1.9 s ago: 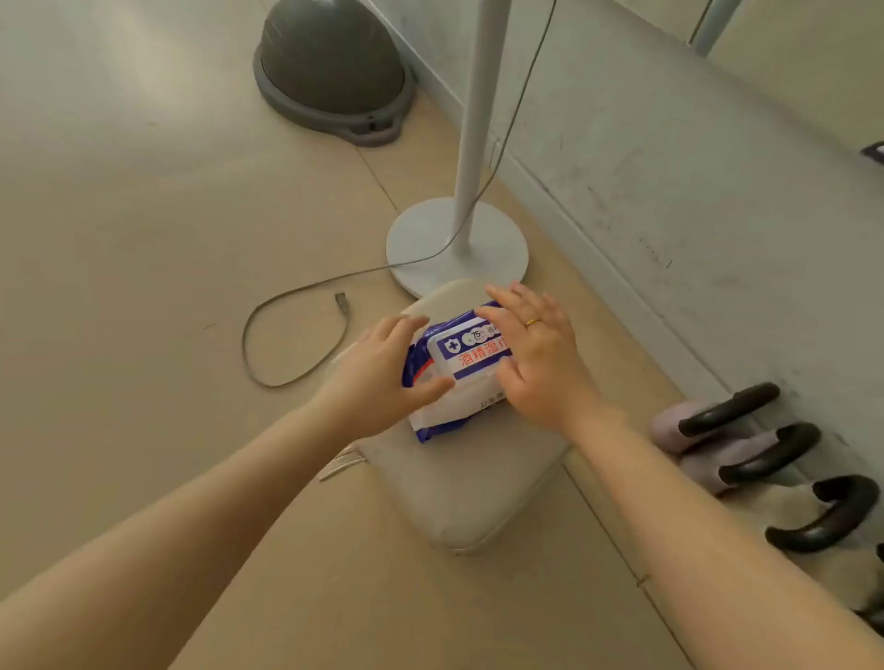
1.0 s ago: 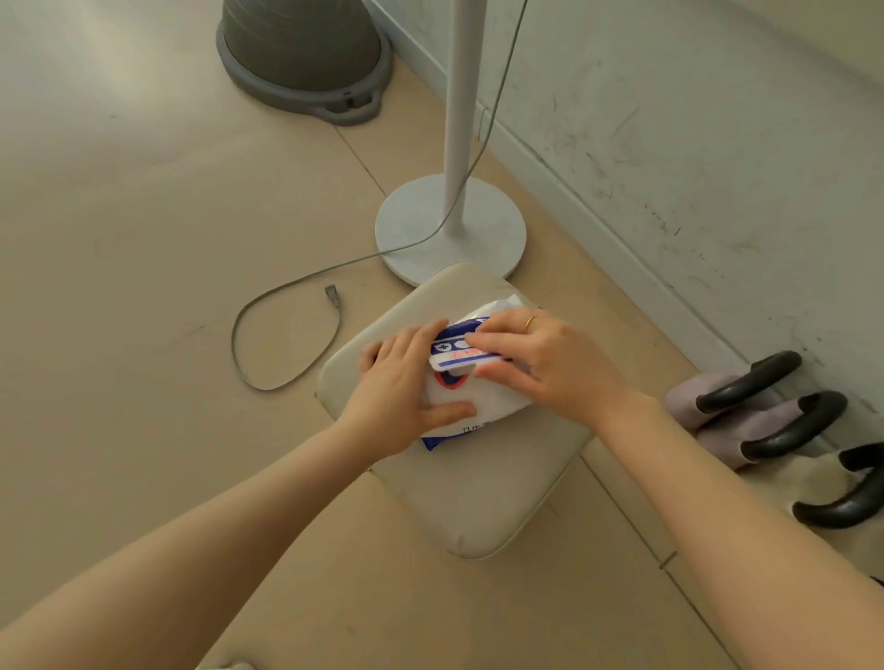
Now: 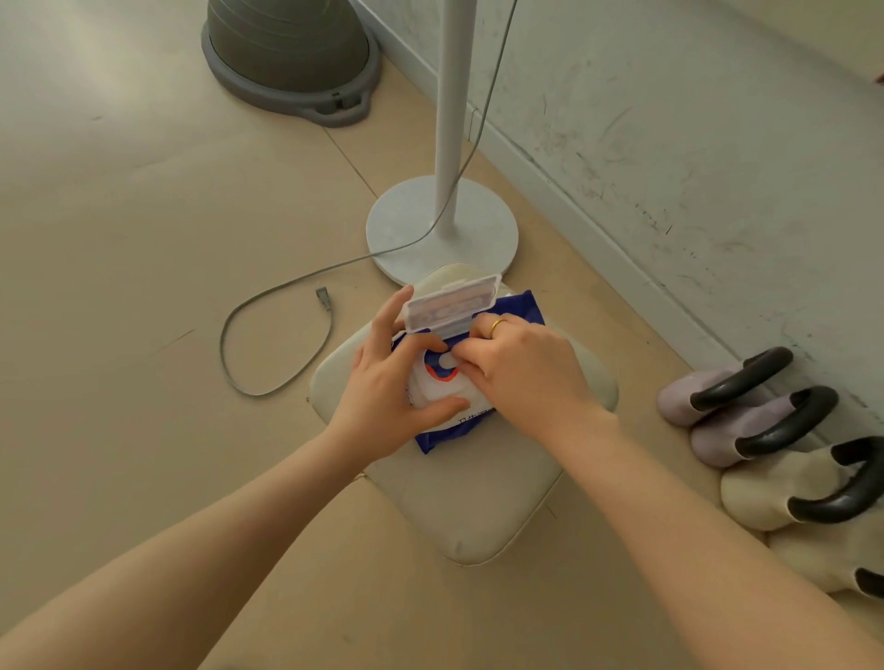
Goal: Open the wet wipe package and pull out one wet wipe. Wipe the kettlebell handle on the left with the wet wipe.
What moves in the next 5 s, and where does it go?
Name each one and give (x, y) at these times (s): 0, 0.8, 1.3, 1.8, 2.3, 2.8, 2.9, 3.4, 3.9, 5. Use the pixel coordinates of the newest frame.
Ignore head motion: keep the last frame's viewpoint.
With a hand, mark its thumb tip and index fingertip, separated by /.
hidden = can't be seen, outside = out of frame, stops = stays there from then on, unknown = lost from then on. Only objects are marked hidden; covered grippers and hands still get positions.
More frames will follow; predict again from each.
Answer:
blue and white wet wipe package: (456, 373) (455, 376) (455, 374) (455, 373) (457, 366) (462, 363) (463, 363) (458, 359) (456, 352) (540, 356)
white wet wipe: hidden (458, 362) (461, 361) (469, 354) (544, 342) (500, 365) (500, 375) (541, 384) (562, 387) (814, 465)
left hand: (470, 393)/(449, 346) (462, 384)/(457, 348) (466, 381)/(463, 349) (463, 383)/(458, 354) (463, 381)/(462, 358) (468, 384)/(457, 354) (469, 386)/(456, 350) (466, 399)/(482, 344) (500, 402)/(488, 355) (795, 443)/(795, 443)
right hand: (466, 378)/(468, 373) (475, 355)/(473, 363) (477, 351)/(479, 358) (486, 340)/(484, 351) (604, 279)/(601, 287) (505, 370)/(517, 362) (501, 380)/(508, 378) (551, 358)/(555, 381) (574, 359)/(574, 381) (869, 456)/(843, 482)

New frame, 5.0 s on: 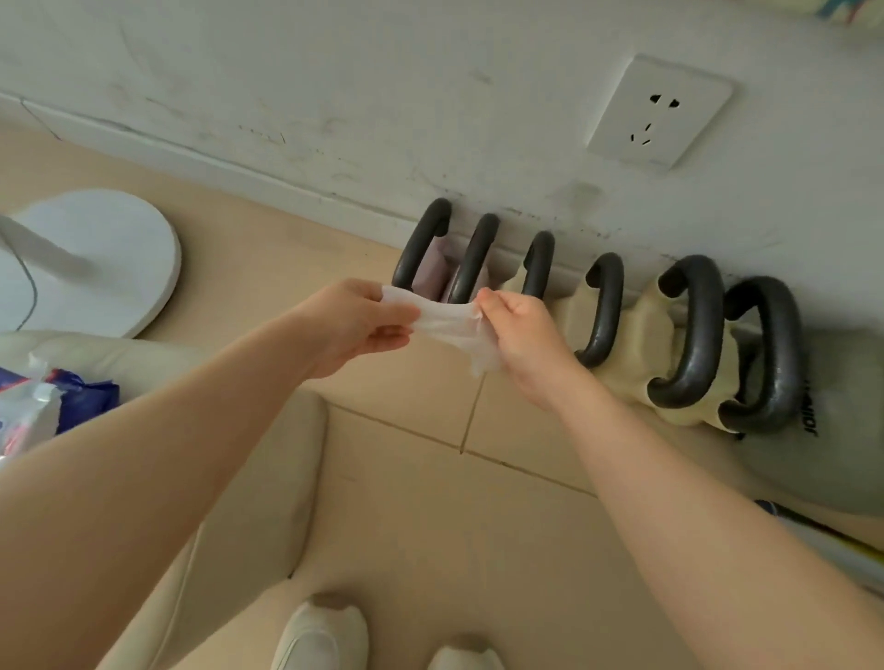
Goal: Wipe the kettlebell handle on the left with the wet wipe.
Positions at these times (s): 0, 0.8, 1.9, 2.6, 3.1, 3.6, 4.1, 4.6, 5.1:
white wet wipe: (445, 322) (460, 310) (391, 274) (405, 258) (431, 229) (405, 244) (414, 232) (434, 237) (423, 254)
left hand: (419, 312)/(422, 311) (401, 334)/(413, 304) (348, 252)/(371, 248) (336, 250)/(369, 254) (401, 278)/(406, 270) (402, 263)/(400, 263) (408, 264)/(406, 259) (413, 266)/(415, 262) (357, 267)/(364, 249)
right hand: (478, 284)/(471, 322) (490, 271)/(480, 279) (397, 257)/(405, 261) (398, 248)/(410, 250) (418, 256)/(422, 217) (419, 265)/(403, 260) (426, 246)/(401, 242) (445, 231)/(416, 214) (417, 299)/(410, 298)

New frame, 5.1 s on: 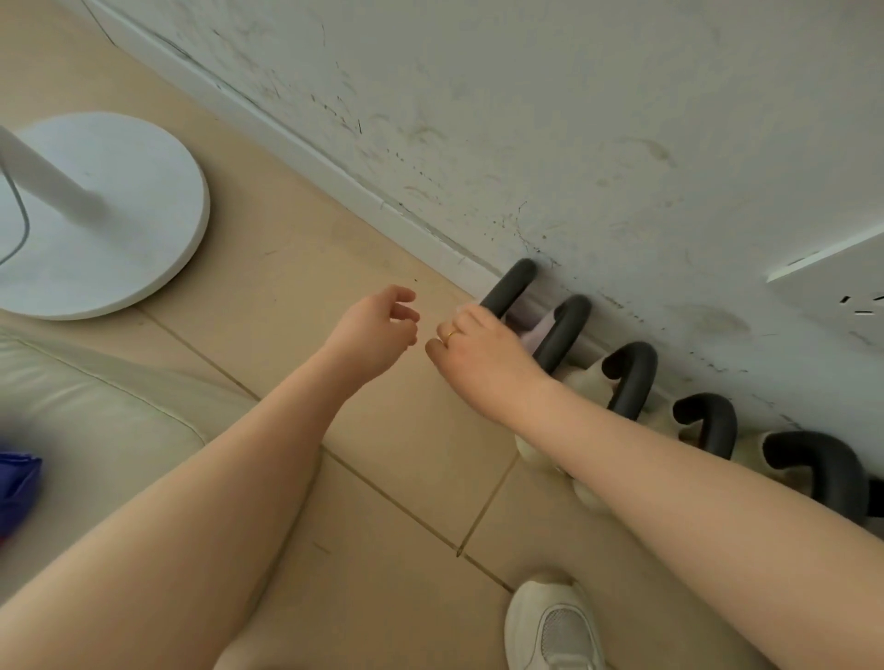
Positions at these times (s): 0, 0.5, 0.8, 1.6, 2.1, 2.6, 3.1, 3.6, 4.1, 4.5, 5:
white wet wipe: (484, 318) (464, 336) (443, 342) (443, 334) (492, 299) (486, 307) (467, 301) (461, 332) (595, 404) (513, 366) (516, 363)
left hand: (402, 322)/(416, 295) (399, 317)/(416, 304) (404, 327)/(425, 319) (396, 319)/(422, 311) (427, 309)/(451, 306) (454, 314)/(475, 312) (431, 306)/(453, 307) (419, 301)/(445, 297) (510, 370)/(526, 365) (500, 357)/(518, 353) (484, 344)/(503, 348)
right hand: (462, 374)/(453, 368) (434, 374)/(431, 343) (463, 341)/(459, 297) (470, 329)/(489, 315) (513, 257)/(508, 270) (527, 275)/(533, 273) (490, 270)/(485, 274) (493, 324)/(486, 301) (647, 424)/(641, 399) (558, 335)/(535, 331) (509, 358)/(536, 338)

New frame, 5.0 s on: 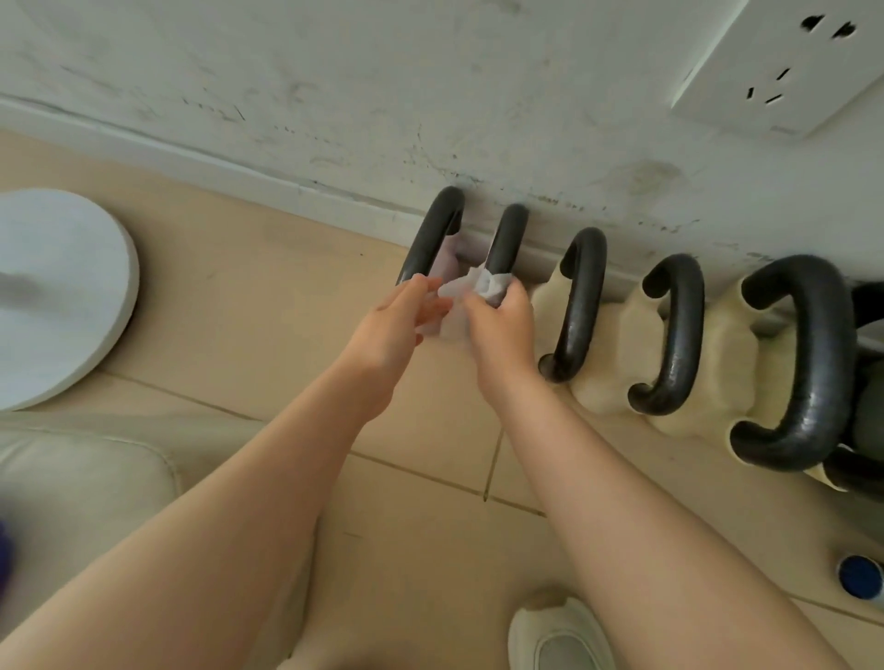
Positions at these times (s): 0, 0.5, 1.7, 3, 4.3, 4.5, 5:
white wet wipe: (472, 294) (476, 291) (485, 244) (501, 251) (467, 343) (480, 347) (604, 440)
left hand: (423, 280)/(447, 279) (392, 295)/(422, 296) (402, 318)/(431, 323) (503, 322)/(473, 315) (448, 354)/(457, 310) (452, 348)/(468, 310) (589, 326)/(568, 309)
right hand: (462, 291)/(486, 265) (463, 290)/(487, 275) (490, 277)/(476, 274) (518, 242)/(485, 236) (468, 339)/(479, 307) (502, 346)/(493, 326) (615, 419)/(607, 418)

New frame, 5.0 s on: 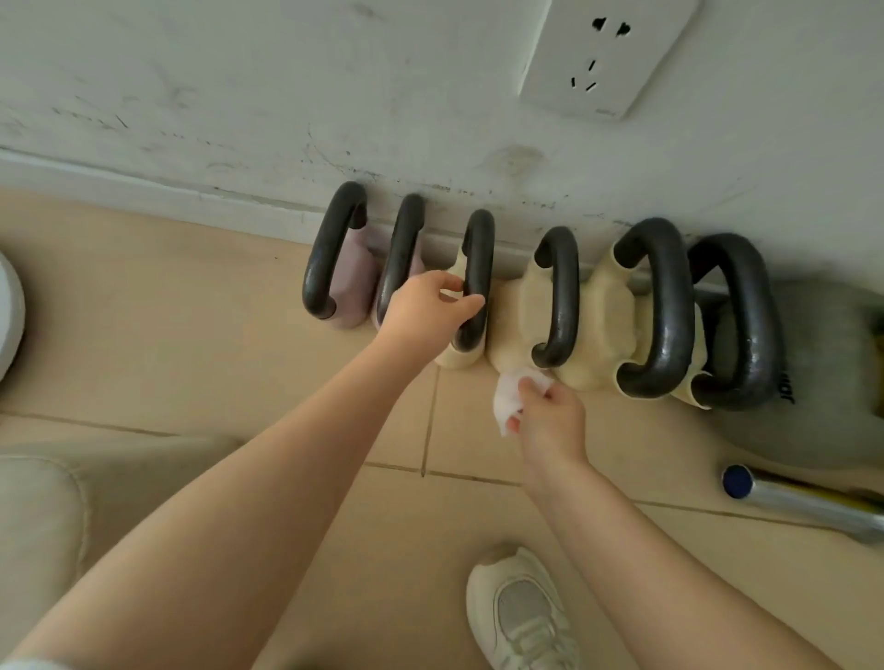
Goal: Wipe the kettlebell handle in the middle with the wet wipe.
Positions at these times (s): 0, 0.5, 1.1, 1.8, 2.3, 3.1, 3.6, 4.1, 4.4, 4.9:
white wet wipe: (515, 397) (484, 337) (486, 331) (458, 321) (456, 321) (465, 266) (470, 219) (468, 206) (457, 224) (499, 242)
left hand: (483, 293)/(468, 283) (467, 313)/(468, 291) (465, 311)/(468, 289) (423, 289)/(446, 294) (404, 285)/(436, 297) (472, 307)/(485, 303) (478, 299)/(475, 292) stops
right hand: (522, 376)/(516, 377) (479, 346)/(468, 341) (465, 375)/(462, 310) (462, 382)/(454, 332) (482, 372)/(459, 324) (471, 308)/(454, 289) (466, 245)/(455, 242) (444, 214)/(453, 243) (446, 218)/(457, 237) (532, 197)/(484, 231)

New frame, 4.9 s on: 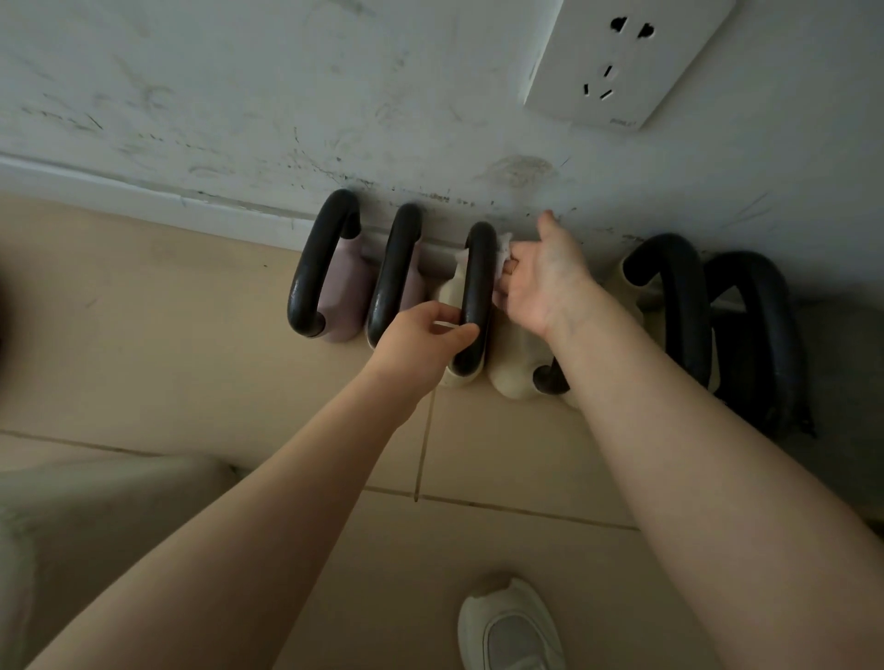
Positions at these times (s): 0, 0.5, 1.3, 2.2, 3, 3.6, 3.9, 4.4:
white wet wipe: (500, 257) (484, 272) (493, 328) (471, 320) (495, 340) (600, 349) (586, 370) (575, 351)
left hand: (476, 321)/(475, 315) (477, 324)/(477, 318) (395, 289)/(434, 323) (414, 291)/(474, 323) (449, 309)/(470, 306) (557, 363)/(551, 342) stops
right hand: (536, 211)/(484, 244) (535, 243)/(476, 255) (473, 347)/(490, 314) (430, 384)/(461, 323) (518, 342)/(507, 339) (615, 340)/(572, 342) (565, 384)/(566, 346) (556, 391)/(580, 336)

